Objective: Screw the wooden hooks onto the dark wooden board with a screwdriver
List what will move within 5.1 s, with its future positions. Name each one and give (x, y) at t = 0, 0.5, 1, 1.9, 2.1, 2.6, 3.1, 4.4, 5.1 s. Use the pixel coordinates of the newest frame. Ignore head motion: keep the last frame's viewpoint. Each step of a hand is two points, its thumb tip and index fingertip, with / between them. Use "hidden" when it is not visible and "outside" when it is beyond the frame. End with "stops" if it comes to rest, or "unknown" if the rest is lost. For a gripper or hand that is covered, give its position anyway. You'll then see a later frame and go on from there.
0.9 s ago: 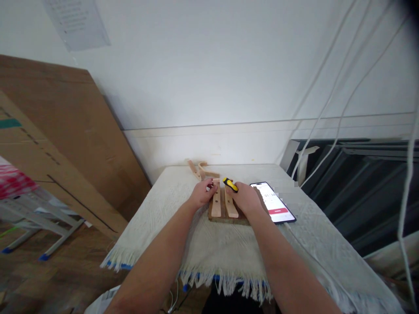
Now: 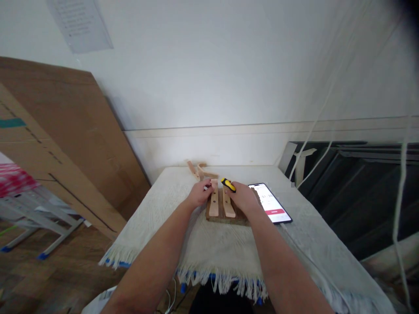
left hand: (212, 188)/(215, 185) (202, 194)/(204, 193) (210, 179)/(210, 178) (216, 188)/(219, 186) (217, 188)/(219, 186) (217, 188)/(219, 186) (220, 191)/(221, 190) (223, 195)/(227, 200) (223, 195)/(225, 201)
right hand: (228, 190)/(229, 188) (231, 185)/(234, 188) (230, 182)/(233, 187) (225, 194)/(227, 195) (226, 194)/(228, 195) (225, 194)/(227, 194) (222, 189)/(222, 188) stops

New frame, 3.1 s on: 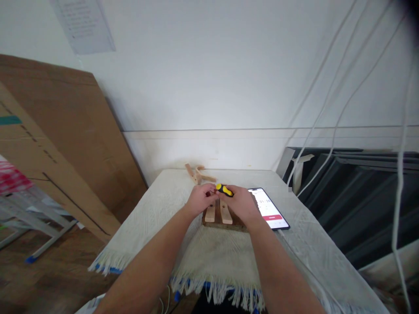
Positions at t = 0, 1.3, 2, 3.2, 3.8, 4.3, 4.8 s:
yellow and black screwdriver: (226, 191) (230, 188) (229, 189) (229, 189) (231, 187) (232, 178) (232, 180)
left hand: (218, 195)/(218, 194) (220, 198)/(224, 204) stops
right hand: (220, 192)/(220, 191) (224, 191)/(227, 197) (223, 191)/(226, 197) (225, 191)/(226, 195) (225, 186)/(228, 193) (231, 180)/(232, 177) (227, 182)/(231, 179)

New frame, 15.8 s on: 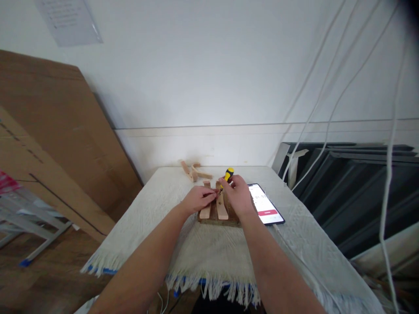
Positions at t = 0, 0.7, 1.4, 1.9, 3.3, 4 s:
left hand: (217, 195)/(219, 199) (217, 195)/(218, 199) (217, 196)/(218, 199) (217, 196)/(218, 199) (217, 196)/(218, 200) (218, 187)/(225, 185)
right hand: (222, 179)/(226, 185) (225, 180)/(221, 181) (224, 180)/(222, 177) (222, 179)/(222, 177) (218, 182)/(225, 182) (227, 177)/(224, 188)

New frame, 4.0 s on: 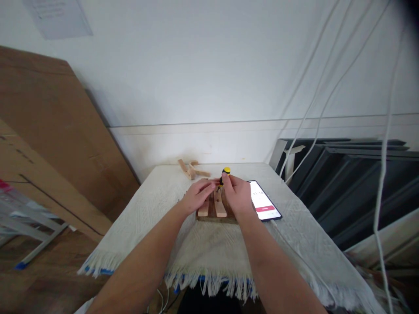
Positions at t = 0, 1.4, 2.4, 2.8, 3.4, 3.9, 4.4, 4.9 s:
left hand: (216, 185)/(223, 183) (214, 189)/(218, 189) (214, 188)/(216, 192) stops
right hand: (224, 175)/(222, 186) (218, 181)/(216, 180) (218, 178)/(219, 181) (216, 179)/(219, 181) (215, 184)/(217, 187) (216, 185)/(218, 188) (215, 178)/(216, 182) (218, 176)/(215, 181)

